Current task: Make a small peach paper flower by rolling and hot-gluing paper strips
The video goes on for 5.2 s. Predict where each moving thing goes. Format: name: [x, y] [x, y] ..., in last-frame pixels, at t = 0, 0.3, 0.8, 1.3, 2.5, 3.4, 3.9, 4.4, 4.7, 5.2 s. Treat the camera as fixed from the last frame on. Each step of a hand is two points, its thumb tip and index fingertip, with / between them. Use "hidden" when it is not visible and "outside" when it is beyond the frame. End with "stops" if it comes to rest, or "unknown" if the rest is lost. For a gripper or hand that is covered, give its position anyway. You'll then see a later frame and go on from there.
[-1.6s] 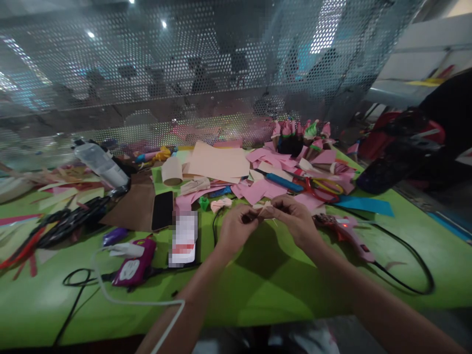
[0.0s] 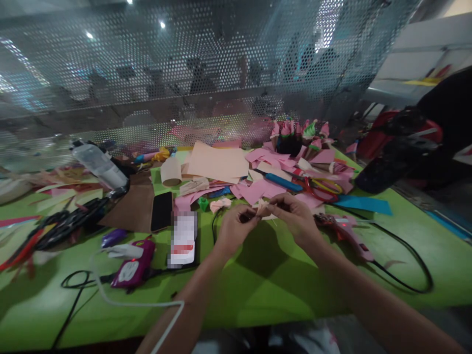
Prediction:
left hand: [259, 217]/[257, 220] [259, 218]/[258, 220] [260, 216]/[255, 219] [259, 218]/[258, 220] [262, 222]/[260, 225] [261, 221]/[259, 224] [261, 220]/[258, 222] [261, 216]/[257, 218] [265, 217]/[260, 211] [248, 215]/[240, 210]

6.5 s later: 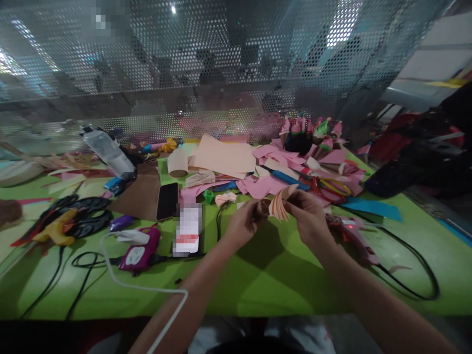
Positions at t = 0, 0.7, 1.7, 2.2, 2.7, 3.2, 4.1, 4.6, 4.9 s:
small stack of peach paper petals: [280, 205] [272, 213] [268, 206] [280, 198] [277, 203] [275, 205] [274, 207] stops
small brown cylinder: [262, 207] [254, 206] [251, 206] [251, 202] [261, 209] [265, 209] stops
left hand: [259, 219]/[266, 206] [269, 209]/[262, 206] [270, 211]/[259, 206] [266, 212]/[256, 201] [265, 217]/[264, 205] [271, 218]/[268, 205] [276, 216]/[271, 211] stops
right hand: [278, 202]/[283, 199] [271, 207]/[274, 203] [266, 208]/[268, 203] [276, 202]/[277, 201] [273, 206]/[277, 206] [272, 206]/[280, 209] [279, 201]/[277, 203] [277, 204]/[279, 204] [279, 202]/[281, 204]

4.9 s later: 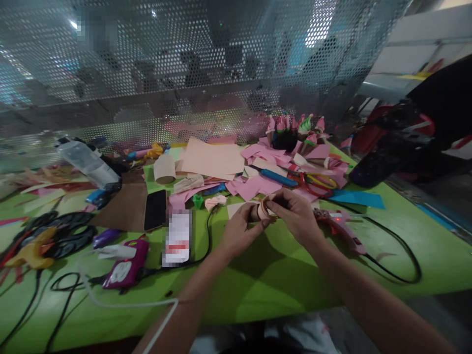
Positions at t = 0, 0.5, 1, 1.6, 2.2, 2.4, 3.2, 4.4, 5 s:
small stack of peach paper petals: [263, 210] [261, 209] [258, 207] [258, 203] [254, 206] [254, 206] [251, 210] stops
small brown cylinder: [255, 213] [253, 213] [252, 211] [249, 209] [249, 211] stops
left hand: [267, 219]/[261, 210] [265, 217]/[260, 212] [261, 215]/[258, 214] [263, 217]/[256, 205] [261, 217]/[258, 209] [261, 218]/[258, 207] [258, 210]/[257, 213] [250, 206]/[257, 214] [252, 208]/[257, 213]
right hand: [266, 202]/[269, 204] [264, 206]/[267, 207] [262, 207]/[260, 202] [265, 208]/[264, 208] [260, 212]/[258, 213] [258, 211]/[258, 213] [254, 215]/[254, 220] [257, 218]/[253, 221] [263, 211]/[257, 213]

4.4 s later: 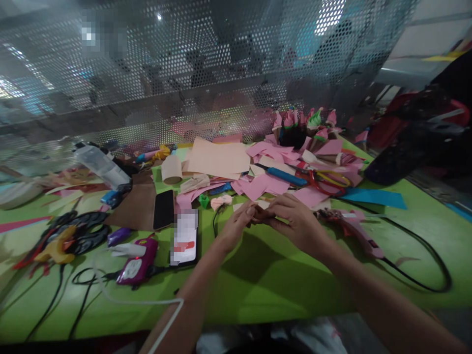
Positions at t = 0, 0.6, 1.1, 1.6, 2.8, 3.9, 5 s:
small stack of peach paper petals: [257, 212] [258, 213] [260, 214] [254, 212] [262, 219] [266, 221] [269, 223]
small brown cylinder: [251, 212] [252, 212] [254, 210] [250, 207] [255, 213] [258, 215] [261, 217]
left hand: [255, 206]/[263, 213] [258, 208]/[263, 212] [263, 217]/[265, 209] [260, 218]/[257, 205] [268, 228]/[264, 208] [275, 232]/[267, 212] [279, 235]/[269, 215]
right hand: [264, 218]/[259, 221] [269, 211]/[263, 213] [271, 210]/[272, 210] [266, 209]/[273, 219] [269, 210]/[267, 214] [268, 214]/[262, 215] [267, 211]/[268, 215]

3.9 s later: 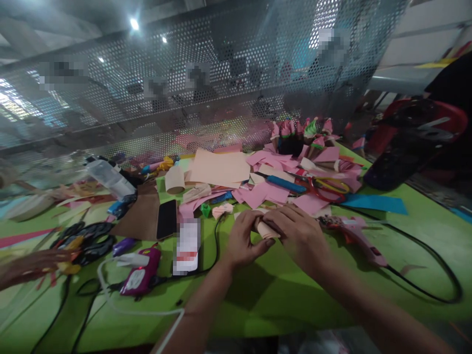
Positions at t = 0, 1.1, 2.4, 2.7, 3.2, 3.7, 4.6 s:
small stack of peach paper petals: [266, 229] [270, 231] [263, 226] [266, 229] [271, 233] [270, 231] [273, 199]
left hand: [275, 241]/[267, 220] [280, 243]/[269, 223] [269, 230]/[266, 227] [275, 237]/[268, 224] [280, 240]/[270, 227] [278, 236]/[267, 227] [269, 228]/[261, 221]
right hand: [268, 222]/[262, 224] [267, 219]/[268, 223] [268, 220]/[267, 223] [267, 219]/[268, 220] [270, 223]/[271, 228] [270, 223]/[268, 225] [277, 209]/[277, 213]

